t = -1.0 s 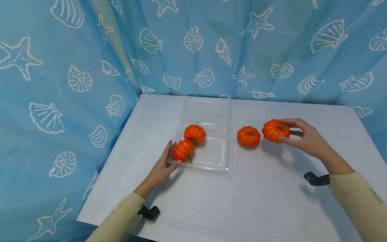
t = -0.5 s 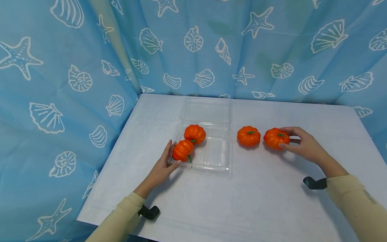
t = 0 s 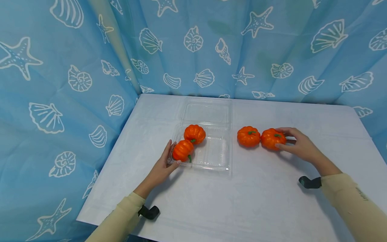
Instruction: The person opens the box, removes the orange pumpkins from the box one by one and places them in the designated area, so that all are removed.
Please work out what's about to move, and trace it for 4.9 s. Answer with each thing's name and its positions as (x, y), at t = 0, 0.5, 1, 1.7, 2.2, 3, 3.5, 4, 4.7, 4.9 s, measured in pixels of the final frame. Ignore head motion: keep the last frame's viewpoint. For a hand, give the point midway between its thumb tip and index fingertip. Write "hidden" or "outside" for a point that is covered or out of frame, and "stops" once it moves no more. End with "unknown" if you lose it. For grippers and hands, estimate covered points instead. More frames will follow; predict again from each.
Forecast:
right hand: (275, 137) (274, 136) (275, 135) (271, 127) (258, 124) (231, 122) (215, 122) (201, 128) (197, 133) (197, 133)

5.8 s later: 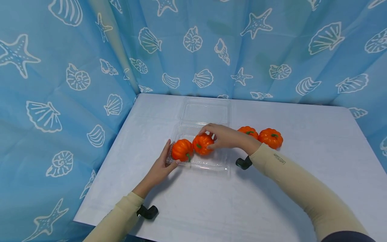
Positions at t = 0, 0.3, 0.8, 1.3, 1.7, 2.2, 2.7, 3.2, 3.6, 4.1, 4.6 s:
small orange pumpkin: (203, 145) (206, 151) (204, 150) (204, 150) (205, 149) (209, 147) (221, 141) (235, 142) (245, 148) (246, 152) (245, 152)
right hand: (206, 142) (208, 147) (208, 147) (207, 148) (208, 147) (213, 144) (225, 139) (240, 139) (251, 146) stops

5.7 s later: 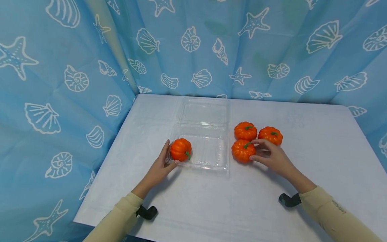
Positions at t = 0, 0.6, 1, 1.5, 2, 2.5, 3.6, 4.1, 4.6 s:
small orange pumpkin: (181, 150) (181, 150) (181, 150) (181, 150) (181, 150) (181, 150) (181, 150) (192, 149) (195, 147)
right hand: (252, 149) (250, 142) (241, 136) (225, 130) (212, 122) (196, 126) (185, 144) (195, 142) (198, 140)

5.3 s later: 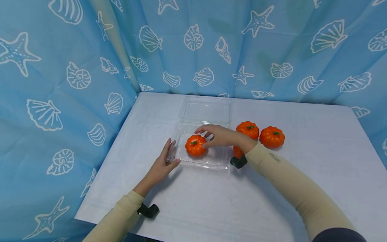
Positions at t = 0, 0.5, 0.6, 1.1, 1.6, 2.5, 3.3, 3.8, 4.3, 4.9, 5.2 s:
small orange pumpkin: (197, 146) (196, 147) (196, 147) (203, 149) (206, 147) (207, 144) (219, 141) (230, 140) (242, 141) (264, 141) (273, 146)
right hand: (201, 139) (201, 145) (201, 145) (208, 148) (210, 147) (211, 145) (222, 142) (233, 141) (245, 140) (266, 142) (274, 147)

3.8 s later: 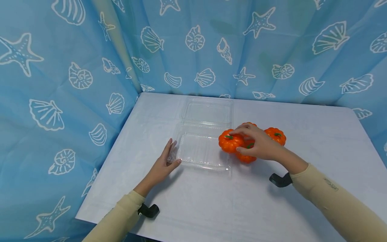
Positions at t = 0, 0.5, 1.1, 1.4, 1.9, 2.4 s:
small orange pumpkin: (231, 141) (243, 142) (265, 142) (274, 147) (273, 154) (271, 154)
right hand: (234, 142) (246, 141) (267, 143) (276, 148) (275, 154) (274, 154)

